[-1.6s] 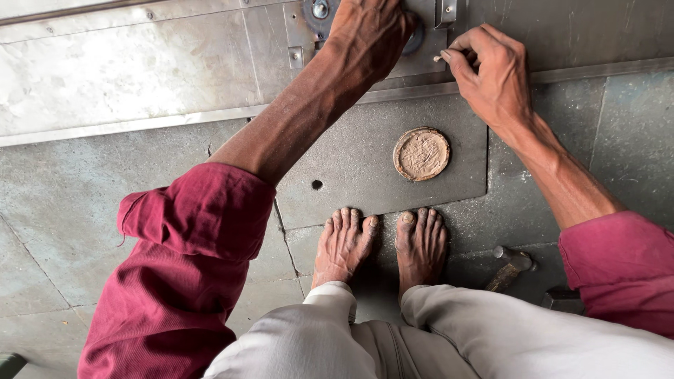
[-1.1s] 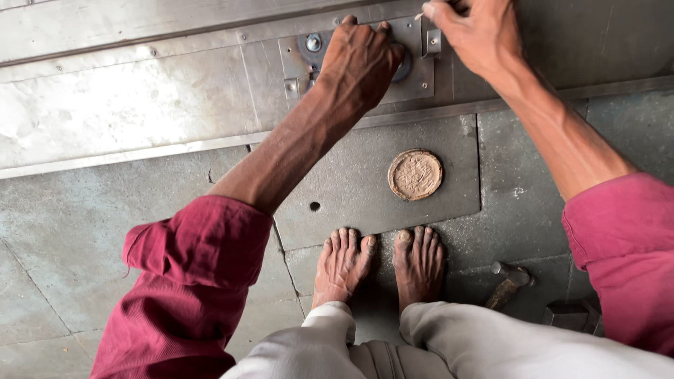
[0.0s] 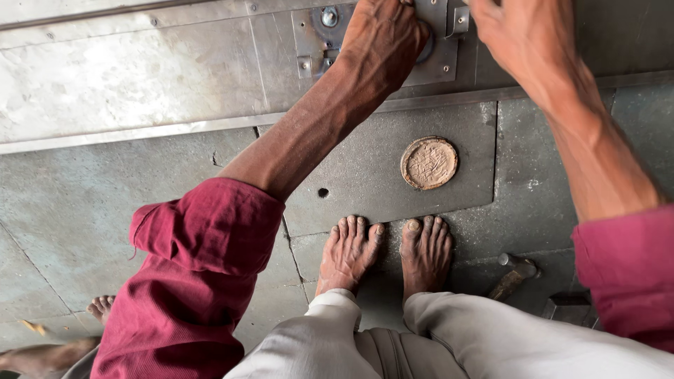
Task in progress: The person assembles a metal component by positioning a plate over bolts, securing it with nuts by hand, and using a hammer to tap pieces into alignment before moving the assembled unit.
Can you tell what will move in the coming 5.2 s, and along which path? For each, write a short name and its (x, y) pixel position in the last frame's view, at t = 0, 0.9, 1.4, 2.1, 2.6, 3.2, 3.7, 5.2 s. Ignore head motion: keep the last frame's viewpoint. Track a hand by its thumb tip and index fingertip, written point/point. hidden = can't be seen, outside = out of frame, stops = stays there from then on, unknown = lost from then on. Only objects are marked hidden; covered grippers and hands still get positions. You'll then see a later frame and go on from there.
metal lock plate with bolts: (375, 42) (377, 44) (384, 43) (392, 56) (394, 58) (398, 60) (399, 54) hidden
small marking stick: hidden (429, 72) (498, 42) (311, 38) (313, 38) (321, 40) (345, 59) (453, 37)
left hand: (400, 40)/(395, 41) (307, 50)/(282, 58) (310, 46)/(275, 58) (320, 61)/(288, 34) (324, 60)/(293, 30) (326, 59)/(292, 36) (326, 55)/(294, 36) unknown

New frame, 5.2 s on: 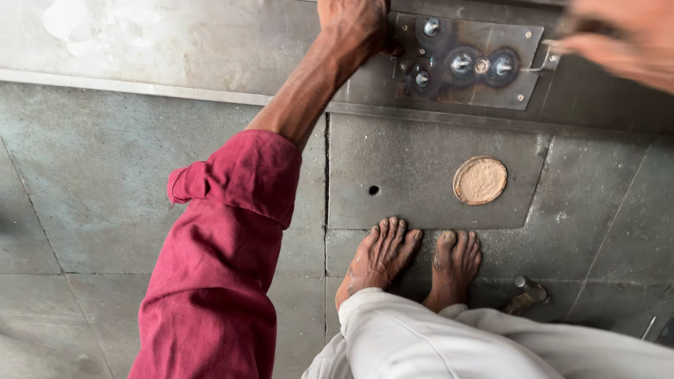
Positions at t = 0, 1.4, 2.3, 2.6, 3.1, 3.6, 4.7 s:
small marking stick: (550, 43) (415, 46) (427, 58) (431, 62) (483, 181) (419, 87) (401, 78)
right hand: (544, 56)/(563, 39) (425, 43)/(427, 38) (411, 55)/(423, 53) (445, 66)/(451, 68) (488, 189)/(489, 181) (437, 92)/(435, 89) (413, 79)/(415, 79)

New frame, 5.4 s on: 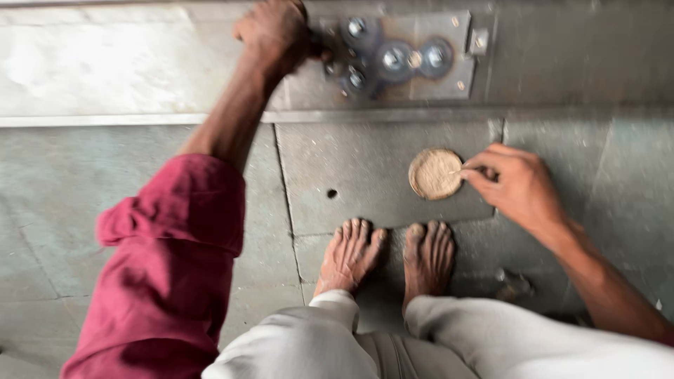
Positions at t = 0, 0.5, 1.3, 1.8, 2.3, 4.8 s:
small marking stick: (456, 173) (356, 59) (360, 57) (361, 56) hidden hidden
left hand: (324, 52)/(296, 40) (325, 54)/(296, 31) (327, 52)/(297, 22) (328, 50)/(302, 16) (327, 52)/(306, 20) unknown
right hand: (465, 171)/(465, 163) (366, 57)/(367, 55) (379, 55)/(382, 60) (377, 47)/(386, 47) (368, 46)/(373, 40) (364, 40)/(360, 41)

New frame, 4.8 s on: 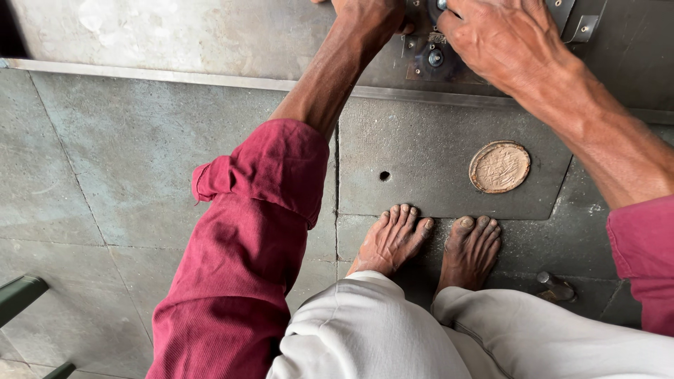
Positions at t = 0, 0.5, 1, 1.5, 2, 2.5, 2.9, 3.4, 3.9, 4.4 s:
metal lock plate with bolts: hidden (493, 43) outside outside outside stops
round dish of beige paste: (499, 167) (499, 167) (499, 167) (499, 167) (499, 167) (539, 162) outside outside outside outside
small marking stick: hidden (667, 5) outside outside (518, 174) hidden hidden hidden hidden hidden
right hand: (463, 21)/(458, 22) (666, 4)/(657, 15) outside outside (527, 180)/(530, 172) (490, 194)/(556, 147) (671, 184)/outside outside outside outside

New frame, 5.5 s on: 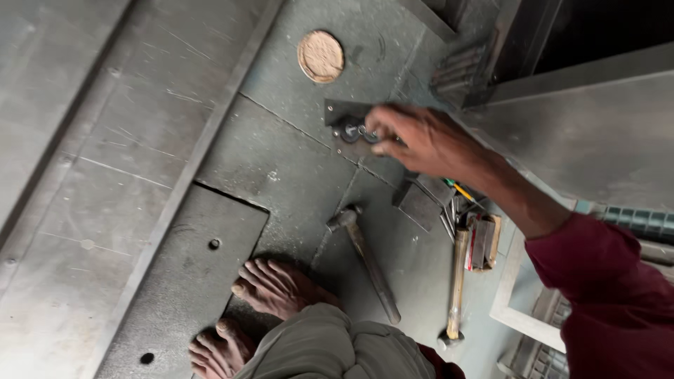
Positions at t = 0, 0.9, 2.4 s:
left hand: (196, 329)/(179, 329) (228, 289)/(213, 288) (163, 228)/(172, 228)
right hand: (371, 152)/(380, 141) (467, 242)/(470, 243) (311, 255)/(293, 237)

